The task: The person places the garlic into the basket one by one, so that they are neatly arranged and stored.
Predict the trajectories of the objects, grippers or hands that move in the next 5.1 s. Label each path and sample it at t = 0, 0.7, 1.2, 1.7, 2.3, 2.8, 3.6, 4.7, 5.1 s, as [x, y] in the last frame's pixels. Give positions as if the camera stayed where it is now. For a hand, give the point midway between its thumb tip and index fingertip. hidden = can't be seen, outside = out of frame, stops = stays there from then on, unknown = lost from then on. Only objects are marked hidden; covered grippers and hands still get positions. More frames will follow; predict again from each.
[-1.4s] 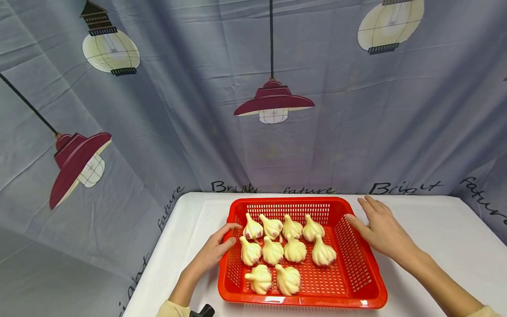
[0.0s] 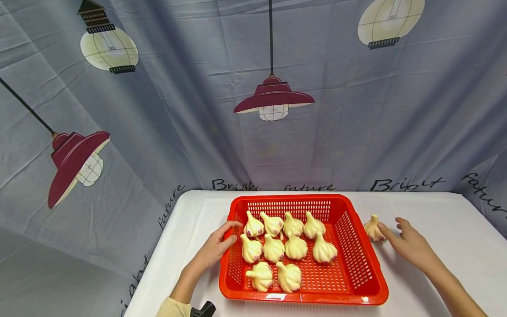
garlic bulb with purple marks: [374, 230] [374, 230] [376, 228] [376, 228] [382, 228] [395, 228] [395, 220] [350, 233] [338, 242]
right hand: [397, 222] [391, 220] [384, 220] [381, 222] [384, 223] [405, 219] [402, 212] [350, 227] [337, 239]

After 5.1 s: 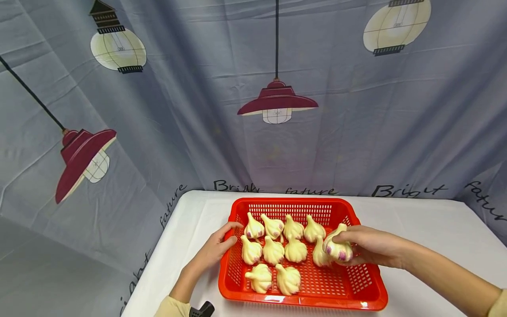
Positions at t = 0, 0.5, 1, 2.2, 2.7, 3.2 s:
garlic bulb with purple marks: [338, 246] [328, 259] [323, 270] [310, 283] [310, 282] [315, 282]
right hand: [337, 242] [327, 255] [323, 267] [309, 282] [309, 281] [311, 274]

